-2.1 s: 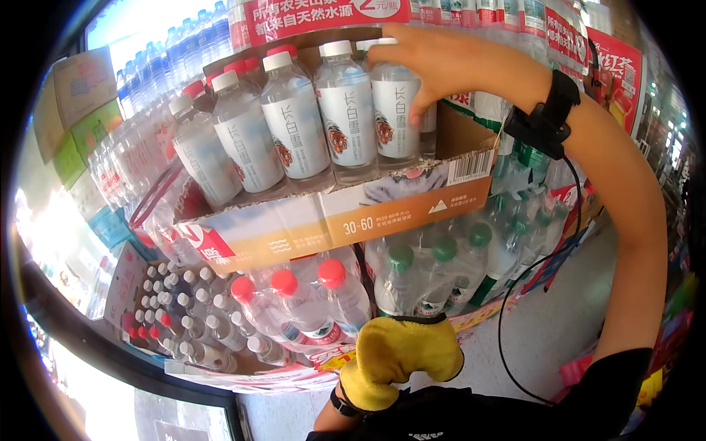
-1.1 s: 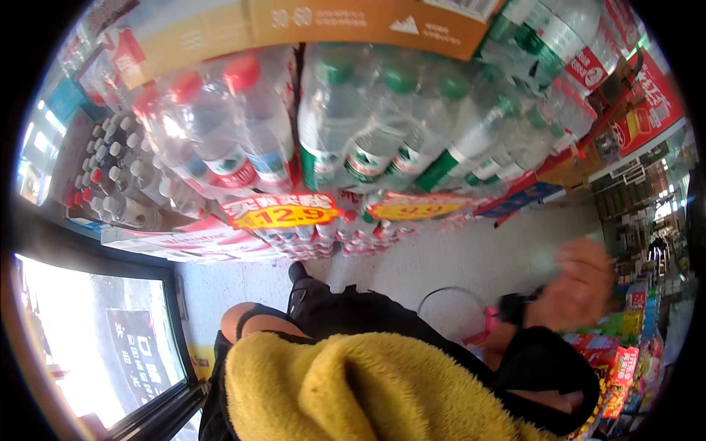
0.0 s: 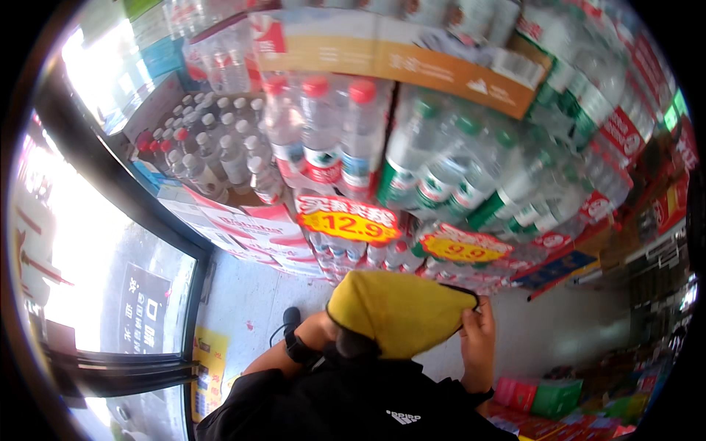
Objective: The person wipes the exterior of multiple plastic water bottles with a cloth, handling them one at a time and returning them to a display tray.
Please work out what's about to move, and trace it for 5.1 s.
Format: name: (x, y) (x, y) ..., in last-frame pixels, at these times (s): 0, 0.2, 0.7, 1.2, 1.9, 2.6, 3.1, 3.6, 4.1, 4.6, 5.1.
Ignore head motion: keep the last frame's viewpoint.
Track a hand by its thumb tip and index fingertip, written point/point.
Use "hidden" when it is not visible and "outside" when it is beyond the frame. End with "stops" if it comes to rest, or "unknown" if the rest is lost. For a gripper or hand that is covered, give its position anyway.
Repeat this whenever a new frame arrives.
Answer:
yellow cleaning cloth: (399, 312) (306, 292) (179, 274) (179, 262) (170, 239) (152, 243) (155, 239) (145, 260) (136, 258) (143, 252) (152, 250)
tiger-label water bottle: (234, 161) (234, 161) (234, 161) (234, 161) (174, 227) (177, 240) (191, 257) (183, 264) (172, 263) (168, 247) (176, 261)
left hand: (367, 308)/(385, 284) (297, 302)/(305, 271) (198, 267)/(193, 264) (180, 274)/(176, 264) (186, 254)/(186, 216) (161, 235)/(169, 217) (144, 229)/(155, 219) (144, 251)/(149, 233) (134, 257)/(135, 240) (157, 244)/(161, 227) (150, 242)/(153, 224)
right hand: (460, 308)/(459, 298) (380, 288)/(379, 275) (254, 189)/(255, 166) (236, 145)/(240, 128) (175, 215)/(178, 212) (215, 265)/(211, 279) (214, 285)/(229, 255) (209, 287)/(219, 246) (201, 285)/(210, 244) (192, 286)/(182, 246) (201, 296)/(210, 245)

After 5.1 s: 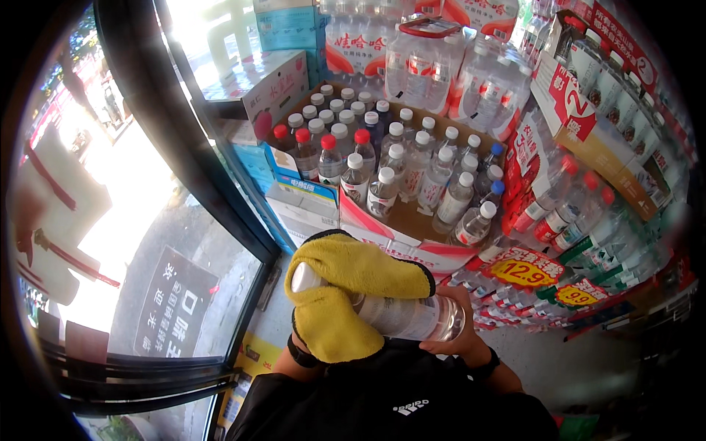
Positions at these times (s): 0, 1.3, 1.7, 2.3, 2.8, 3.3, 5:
yellow cleaning cloth: (347, 292) (416, 290) (470, 312) (555, 363) (579, 338) (573, 309) (550, 312)
tiger-label water bottle: (381, 306) (425, 248) (489, 246) (603, 356) (687, 265) (656, 138) (674, 193)
left hand: (351, 282)/(344, 255) (433, 290)/(429, 252) (493, 300)/(493, 277) (557, 377)/(574, 349) (578, 354)/(589, 320) (573, 320)/(581, 287) (563, 318)/(572, 302)
right hand: (416, 346)/(436, 290) (457, 311)/(437, 301) (490, 315)/(470, 329) (628, 341)/(626, 340) unknown

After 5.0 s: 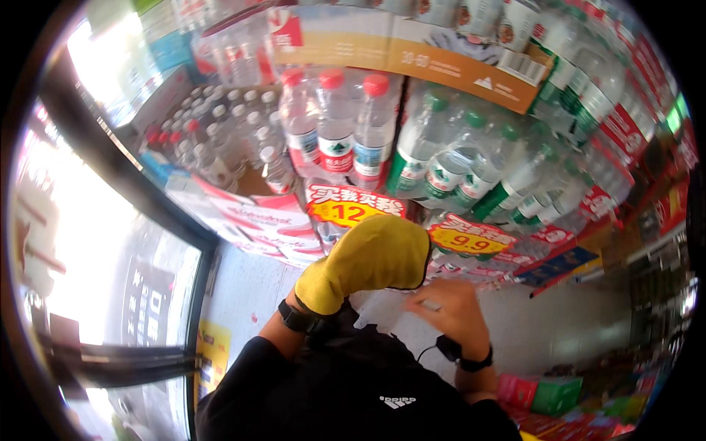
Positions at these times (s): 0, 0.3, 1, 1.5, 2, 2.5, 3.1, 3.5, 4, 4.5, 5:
yellow cleaning cloth: (364, 260) (301, 272) (179, 230) (180, 212) (238, 221) (334, 265) (315, 254) (325, 282) (361, 252) (337, 246) (345, 261)
tiger-label water bottle: (214, 169) (214, 169) (214, 169) (203, 170) (229, 181) (344, 236) (346, 276) (338, 277) (378, 257) (359, 258) (353, 199)
left hand: (391, 268)/(406, 247) (330, 271)/(334, 243) (191, 230)/(191, 205) (203, 227)/(180, 194) (232, 202)/(238, 181) (342, 263)/(347, 221) (309, 234)/(303, 194) (345, 272)/(350, 225) (361, 250)/(370, 208) (339, 224)/(346, 193) (357, 244)/(369, 215)
right hand: (408, 309)/(408, 305) (349, 332)/(354, 327) (210, 176)/(215, 154) (199, 170)/(205, 159) (273, 220)/(277, 211) (377, 294)/(358, 299) (367, 320)/(407, 279) (393, 294)/(374, 269) (406, 277)/(449, 266) (410, 299)/(434, 262) (343, 266)/(336, 282)

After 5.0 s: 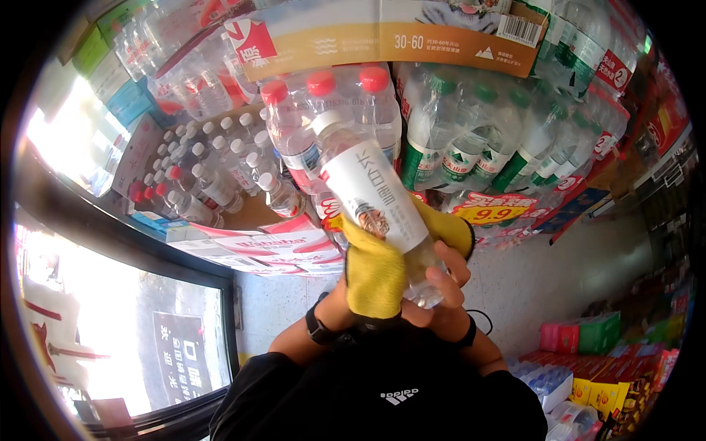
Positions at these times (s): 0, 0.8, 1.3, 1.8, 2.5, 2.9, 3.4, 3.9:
yellow cleaning cloth: (384, 270) (401, 294) (440, 329) (402, 280) (275, 244) (288, 229) (265, 231) (273, 236)
tiger-label water bottle: (375, 204) (370, 191) (507, 335) (545, 202) outside outside outside outside
left hand: (392, 249)/(395, 216) (413, 276)/(419, 237) (444, 354)/(476, 295) (418, 304)/(418, 244) (302, 259)/(303, 234) (314, 248)/(308, 215) (291, 247)/(287, 220) (299, 244)/(295, 223)
right hand: (385, 278)/(390, 301) (396, 300)/(412, 302) (536, 366)/(532, 351) (668, 156)/(645, 169) unknown

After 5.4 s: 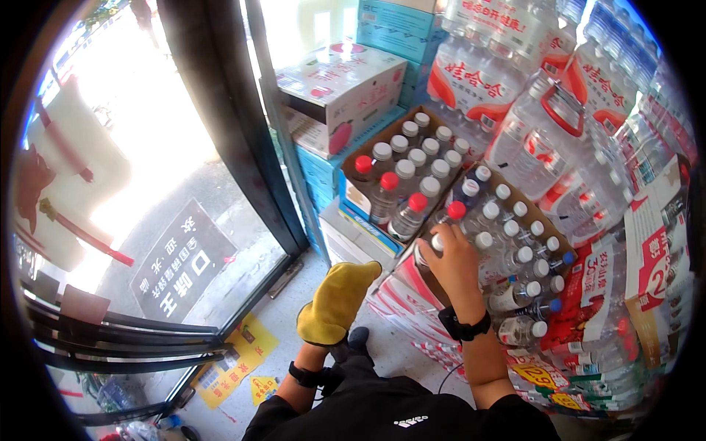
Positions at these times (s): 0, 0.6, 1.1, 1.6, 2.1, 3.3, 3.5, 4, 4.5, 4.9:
yellow cleaning cloth: (334, 301) (448, 339) (471, 360) (521, 403) (499, 418) outside (422, 438) (414, 412) (403, 440) outside
tiger-label water bottle: (429, 251) (475, 356) (489, 352) (527, 418) outside (406, 439) outside outside outside outside
left hand: (345, 314)/(342, 293) (461, 357)/(468, 316) (481, 372)/(495, 349) (517, 413)/(537, 396) (509, 418)/(521, 387) outside/(433, 435) outside/(431, 435) (422, 430)/(430, 424) outside/(433, 434) outside/(433, 436)
right hand: (426, 240)/(438, 232) (472, 358)/(486, 358) (501, 414)/(495, 404) outside/(531, 423) outside outside/(433, 420) outside/(466, 426) outside unknown

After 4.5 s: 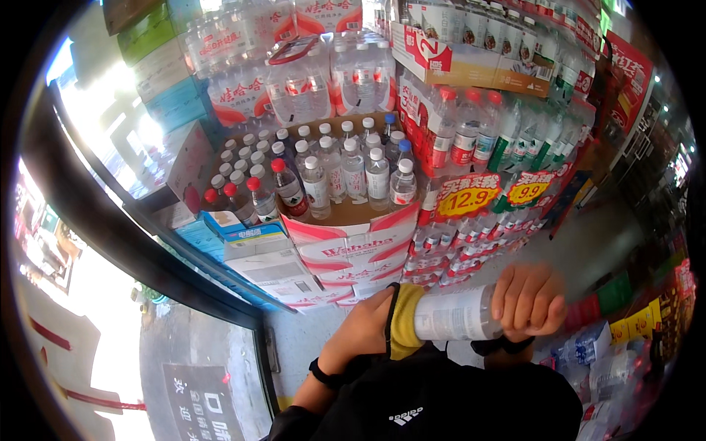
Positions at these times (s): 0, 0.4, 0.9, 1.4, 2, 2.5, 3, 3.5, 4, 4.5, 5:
yellow cleaning cloth: (404, 321) (362, 315) (368, 303) (350, 292) (364, 317) (371, 315) (401, 335) (432, 292) hidden hidden hidden
tiger-label water bottle: (455, 313) (433, 293) (440, 295) (434, 280) (425, 286) (435, 286) (422, 279) (458, 237) (552, 51) (468, 20) (448, 22)
left hand: (412, 334)/(414, 292) (405, 322)/(383, 277) (370, 286)/(382, 273) (368, 279)/(370, 260) (367, 299)/(367, 271) (401, 315)/(391, 275) (421, 334)/(423, 293) (449, 281)/(452, 256) unknown
right hand: (561, 299)/(537, 326) (549, 230)/(536, 259) (552, 272)/(531, 293) (527, 231)/(519, 265) (517, 211)/(516, 242) (519, 205)/(521, 238) (433, 202)/(427, 212) (465, 188)/(456, 203) (604, 21)/(594, 18) outside outside

